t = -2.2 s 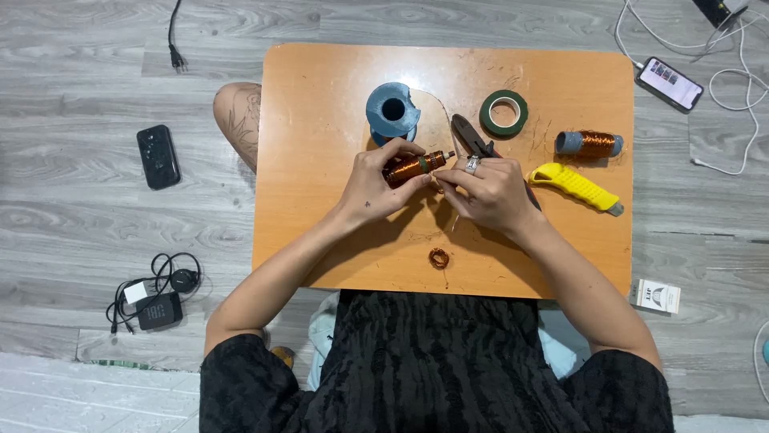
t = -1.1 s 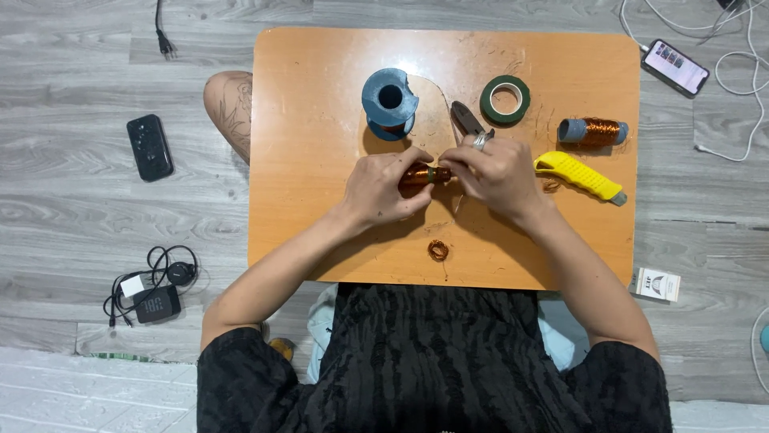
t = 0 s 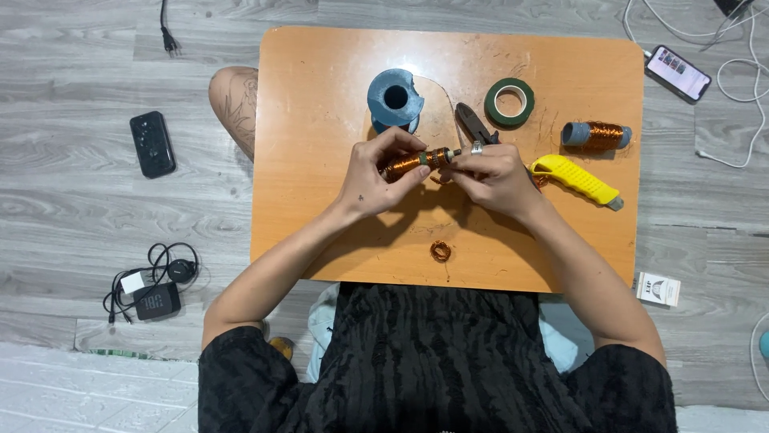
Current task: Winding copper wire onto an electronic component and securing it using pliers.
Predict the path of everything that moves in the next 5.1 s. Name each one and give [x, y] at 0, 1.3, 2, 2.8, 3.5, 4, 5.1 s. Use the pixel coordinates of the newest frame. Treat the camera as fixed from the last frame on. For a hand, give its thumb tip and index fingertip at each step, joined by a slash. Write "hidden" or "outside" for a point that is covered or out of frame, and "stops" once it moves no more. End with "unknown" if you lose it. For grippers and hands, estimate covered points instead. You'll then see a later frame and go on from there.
copper-wound cylindrical component: [416, 160] [422, 172] [415, 165] [422, 180] [418, 173] [409, 163] [424, 181]
yellow utility knife: [578, 180] [578, 180] [578, 180] [601, 135] [568, 77] [584, 88] [584, 88]
left hand: [426, 168]/[424, 148] [433, 174]/[440, 160] [429, 169]/[434, 152] [432, 192]/[439, 175] [430, 180]/[436, 162] [422, 164]/[425, 148] [431, 183]/[435, 165]
right hand: [449, 168]/[452, 177] [453, 180]/[447, 177] [464, 174]/[463, 168] [596, 152]/[613, 132] [569, 83]/[562, 73] [430, 185]/[427, 189] [449, 174]/[449, 176]

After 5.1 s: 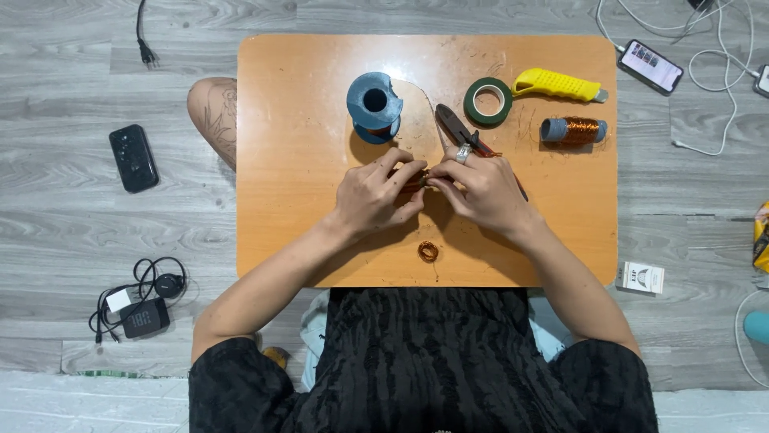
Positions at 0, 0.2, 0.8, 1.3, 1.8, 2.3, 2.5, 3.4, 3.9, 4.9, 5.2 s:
copper-wound cylindrical component: [410, 182] [409, 178] [411, 169] [400, 164] [403, 164] [409, 175] [411, 183] [410, 173] [403, 160] [403, 154] [404, 154]
left hand: [416, 184]/[419, 165] [415, 178]/[418, 163] [415, 174]/[417, 158] [416, 168]/[415, 146] [417, 175]/[416, 146] [423, 191]/[420, 148] [425, 202]/[425, 155] [415, 175]/[425, 158] [419, 167]/[420, 146] [413, 160]/[423, 142] [412, 162]/[424, 144]
right hand: [434, 175]/[434, 176] [434, 174]/[432, 175] [431, 176]/[426, 178] [434, 176]/[426, 176] [433, 177]/[427, 176] [440, 177]/[432, 174] [446, 176]/[436, 172] [429, 167]/[430, 164] [434, 165]/[434, 152] [433, 162]/[432, 157] [440, 157]/[437, 155]

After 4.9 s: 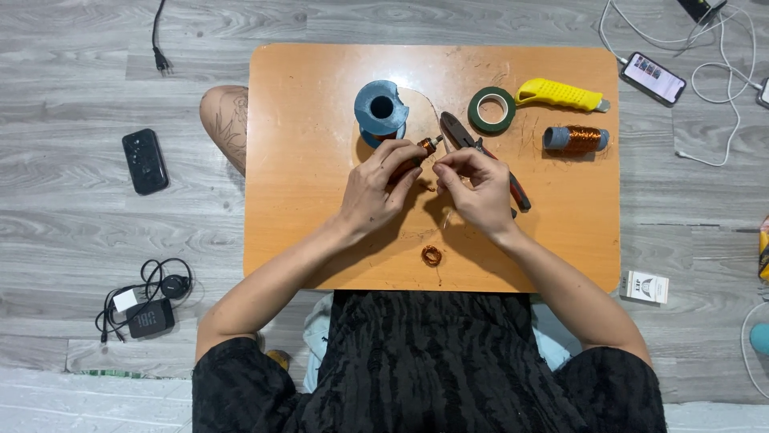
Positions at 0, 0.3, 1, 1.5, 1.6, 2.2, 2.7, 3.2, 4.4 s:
copper-wound cylindrical component: [408, 161] [409, 162] [406, 167] [417, 186] [424, 197] [415, 185] [409, 173] stops
left hand: [417, 167]/[427, 150] [417, 169]/[428, 152] [421, 170]/[429, 152] [434, 198]/[427, 167] [442, 213]/[437, 181] [427, 195]/[428, 169] [425, 180]/[424, 156] [426, 182]/[421, 152] [420, 167]/[421, 159]
right hand: [437, 169]/[437, 165] [444, 164]/[441, 163] [434, 218]/[428, 221] [453, 187]/[446, 185] [446, 183]/[441, 181] [438, 181]/[436, 179] [439, 183]/[436, 183] [434, 175]/[439, 179] [431, 171]/[430, 172]

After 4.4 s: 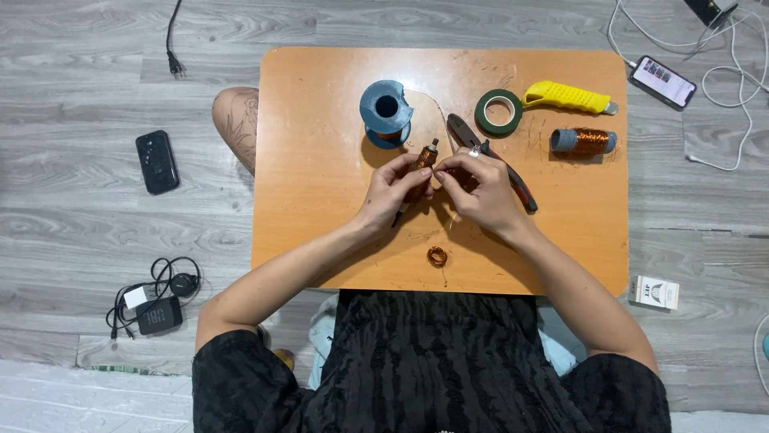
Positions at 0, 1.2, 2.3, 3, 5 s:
copper-wound cylindrical component: [419, 174] [411, 174] [408, 175] [402, 174] [393, 180]
left hand: [428, 168]/[428, 160] [415, 161]/[422, 158] [412, 163]/[422, 166] [405, 161]/[413, 157] [395, 164]/[403, 161]
right hand: [438, 172]/[437, 172] [495, 119]/[498, 115] [743, 28]/[762, 28] unknown

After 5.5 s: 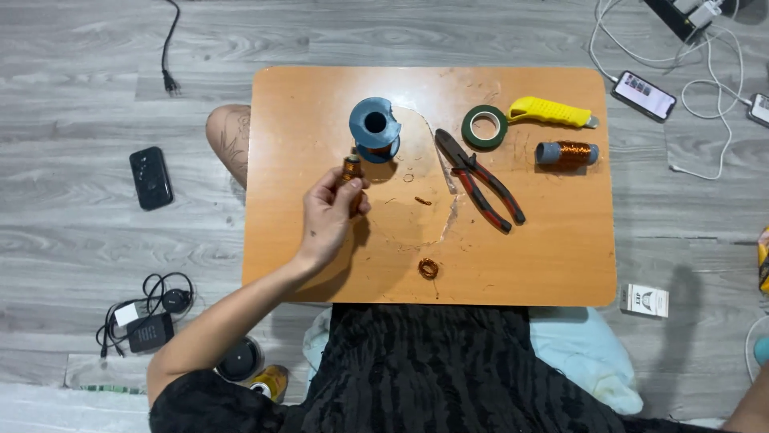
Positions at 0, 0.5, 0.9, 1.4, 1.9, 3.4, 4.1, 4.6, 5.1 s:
copper-wound cylindrical component: [353, 186] [244, 158] [149, 155] [130, 169] [109, 160] [417, 189] [417, 183] [413, 179] [407, 179]
left hand: [356, 179]/[360, 169] [247, 153]/[254, 143] [142, 139]/[150, 137] [121, 154]/[129, 155] [105, 145]/[110, 145] [416, 192]/[423, 164] [419, 195]/[425, 158] [426, 185]/[414, 142] [428, 199]/[445, 202]

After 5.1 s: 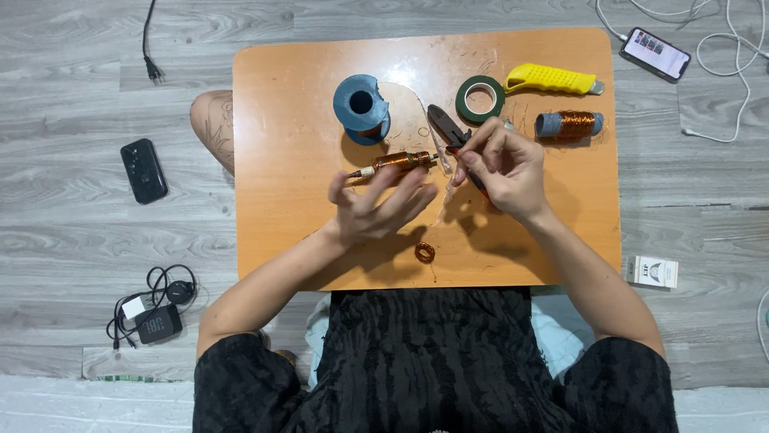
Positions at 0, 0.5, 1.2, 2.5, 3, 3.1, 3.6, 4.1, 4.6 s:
left hand: [425, 182]/[441, 185] [419, 168]/[425, 168] [424, 170]/[427, 170] [421, 176]/[423, 177] [419, 171]/[421, 172] [421, 171]/[423, 170] [424, 168]/[425, 168] [427, 170]/[425, 172] [424, 180]/[427, 183]
right hand: [464, 150]/[488, 173] [453, 162]/[473, 161] [427, 181]/[430, 177] [442, 179]/[438, 181] [446, 180]/[448, 185] [442, 183]/[443, 181] [438, 180]/[437, 176] [450, 170]/[444, 171] [470, 167]/[469, 176]

